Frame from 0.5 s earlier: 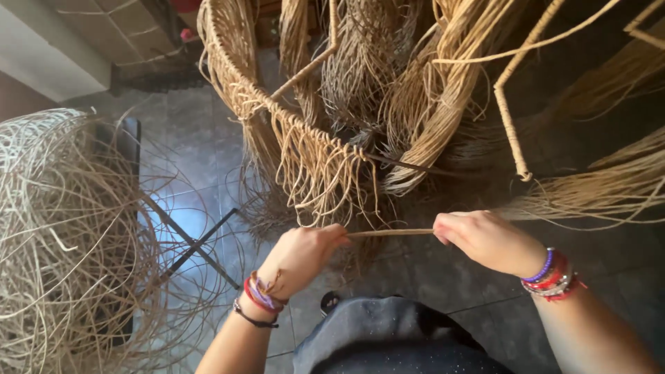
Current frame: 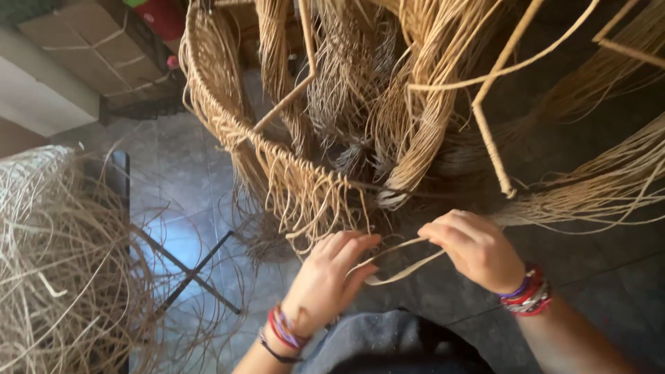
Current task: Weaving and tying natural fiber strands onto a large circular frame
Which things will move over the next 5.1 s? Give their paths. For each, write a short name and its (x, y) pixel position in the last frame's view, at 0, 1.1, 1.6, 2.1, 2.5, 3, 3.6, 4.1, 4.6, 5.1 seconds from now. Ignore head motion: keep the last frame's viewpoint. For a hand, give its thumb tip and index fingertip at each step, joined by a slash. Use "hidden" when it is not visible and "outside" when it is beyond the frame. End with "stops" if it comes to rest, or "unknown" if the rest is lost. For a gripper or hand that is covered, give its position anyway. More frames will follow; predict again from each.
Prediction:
tan natural fiber strand: (403, 260) (432, 227) (438, 206) (431, 221) (424, 230) (427, 236) (420, 238) (412, 234) (404, 237) (403, 236)
left hand: (373, 267)/(375, 244) (434, 266)/(423, 261) (442, 196)/(424, 178) (433, 231)/(432, 226) (422, 250)/(426, 244) (430, 261)/(426, 280) (432, 259)/(431, 273) (417, 266)/(414, 273) (404, 272)/(397, 279) (406, 267)/(401, 273)
right hand: (434, 238)/(423, 232) (442, 243)/(423, 228) (448, 220)/(448, 207) (438, 235)/(431, 239) (432, 235)/(426, 221) (440, 242)/(428, 228) (435, 240)/(425, 230) (420, 243)/(411, 231) (417, 242)/(407, 230) (413, 241)/(404, 230)

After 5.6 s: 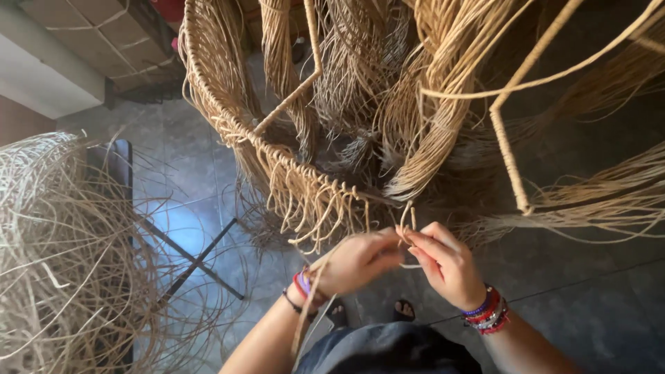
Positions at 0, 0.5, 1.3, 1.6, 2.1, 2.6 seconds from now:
tan natural fiber strand: (402, 235) (395, 224) (385, 207) (384, 207) (381, 213) (375, 221)
left hand: (400, 266)/(398, 265) (374, 227)/(396, 231) (339, 147)/(360, 154) (337, 145)/(358, 150) (331, 134)/(356, 144) (350, 243)/(358, 268)
right hand: (415, 248)/(403, 230) (405, 246)/(396, 229) (407, 241)/(395, 219) (403, 241)/(393, 218) (400, 241)/(390, 220) (380, 254)/(379, 256)

